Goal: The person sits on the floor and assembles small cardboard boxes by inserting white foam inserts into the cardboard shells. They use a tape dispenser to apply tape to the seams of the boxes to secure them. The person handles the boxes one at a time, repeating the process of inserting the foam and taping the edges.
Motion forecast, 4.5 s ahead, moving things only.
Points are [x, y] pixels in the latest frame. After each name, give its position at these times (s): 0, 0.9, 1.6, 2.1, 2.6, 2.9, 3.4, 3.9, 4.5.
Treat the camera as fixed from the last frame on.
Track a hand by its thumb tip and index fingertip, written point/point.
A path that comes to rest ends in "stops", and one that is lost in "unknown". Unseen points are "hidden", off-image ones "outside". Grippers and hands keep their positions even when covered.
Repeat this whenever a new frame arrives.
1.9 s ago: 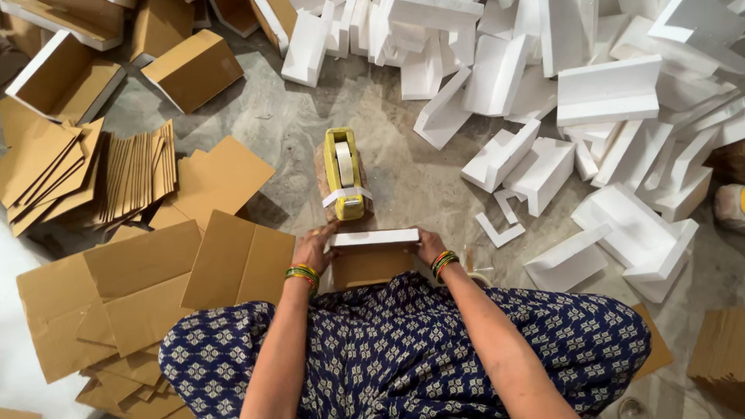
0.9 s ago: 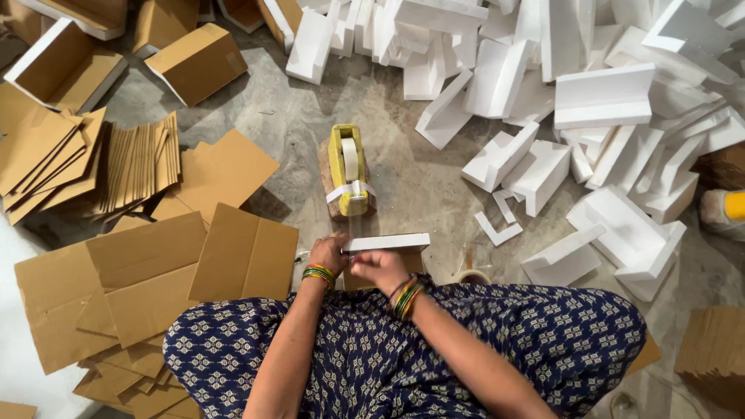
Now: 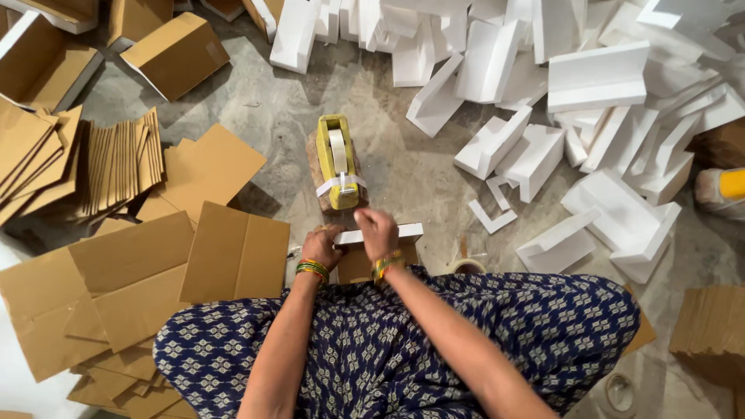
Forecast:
cardboard and foam corner assembly: [377, 249] [377, 257] [390, 268] [383, 269] [366, 223] [382, 228] [340, 253] [336, 258] [329, 256]
left hand: [343, 251]/[344, 233] [345, 253]/[340, 237] [362, 280]/[371, 267] [350, 285]/[360, 238] [355, 251]/[311, 210] [361, 243]/[345, 216] [332, 242]/[344, 224] [342, 244]/[337, 229] [360, 250]/[330, 230]
right hand: [357, 221]/[359, 220] [350, 218]/[355, 217] [369, 240]/[372, 234] [376, 232]/[374, 233] [383, 226]/[386, 201] [399, 219]/[402, 211] [359, 184]/[358, 183] [364, 256]/[363, 251] [356, 251]/[369, 246]

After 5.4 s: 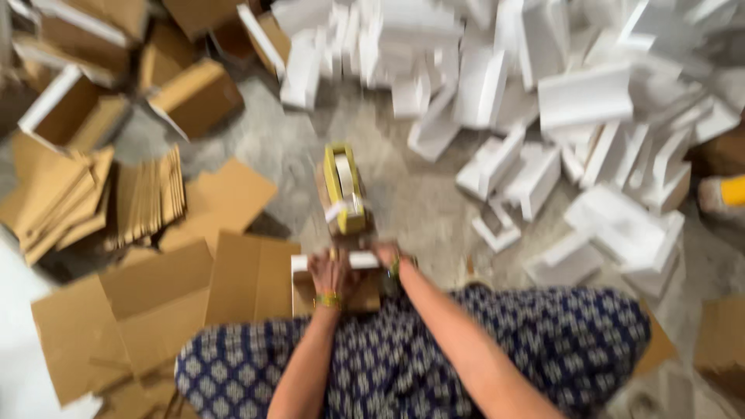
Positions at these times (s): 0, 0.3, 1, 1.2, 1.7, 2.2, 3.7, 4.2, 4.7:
cardboard and foam corner assembly: [340, 280] [334, 277] [339, 270] [347, 270] [363, 272] [376, 262] stops
left hand: [360, 272]/[342, 250] [367, 274]/[351, 256] [359, 267]/[340, 245] [355, 265]/[347, 243] [332, 264]/[327, 242] [344, 260]/[335, 239] [348, 264]/[345, 244] stops
right hand: [354, 248]/[359, 253] [367, 249]/[366, 254] [381, 264]/[376, 237] [372, 262]/[371, 244] [391, 268]/[389, 253] [399, 242]/[400, 233] [360, 275]/[360, 272] [359, 275]/[362, 274] [368, 240]/[371, 238]

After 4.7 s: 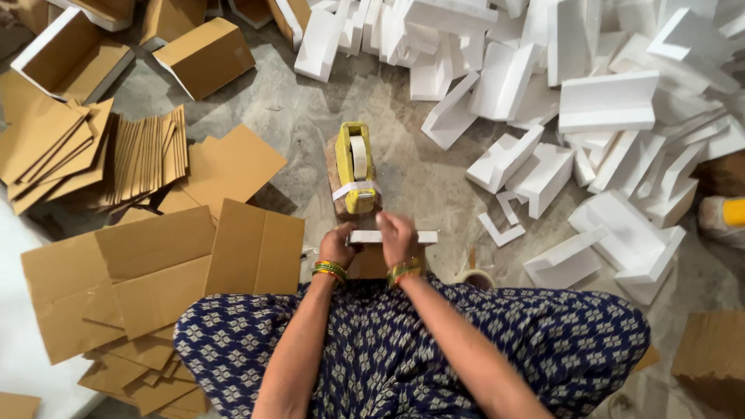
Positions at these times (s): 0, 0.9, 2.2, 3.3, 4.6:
cardboard and foam corner assembly: [388, 250] [386, 268] [287, 167] [21, 53] [21, 53]
creased brown cardboard sheet: [255, 249] [255, 249] [255, 249] [290, 209] [333, 256]
white L-shaped foam insert: [504, 158] [504, 158] [504, 158] [504, 158] [474, 168]
left hand: [360, 248]/[355, 230] [364, 265]/[369, 254] [272, 199]/[253, 181] [254, 227]/[245, 228] [298, 245]/[302, 231]
right hand: [378, 223]/[381, 222] [377, 241]/[380, 239] [457, 205]/[451, 204] [470, 187]/[488, 172] [491, 190]/[503, 177]

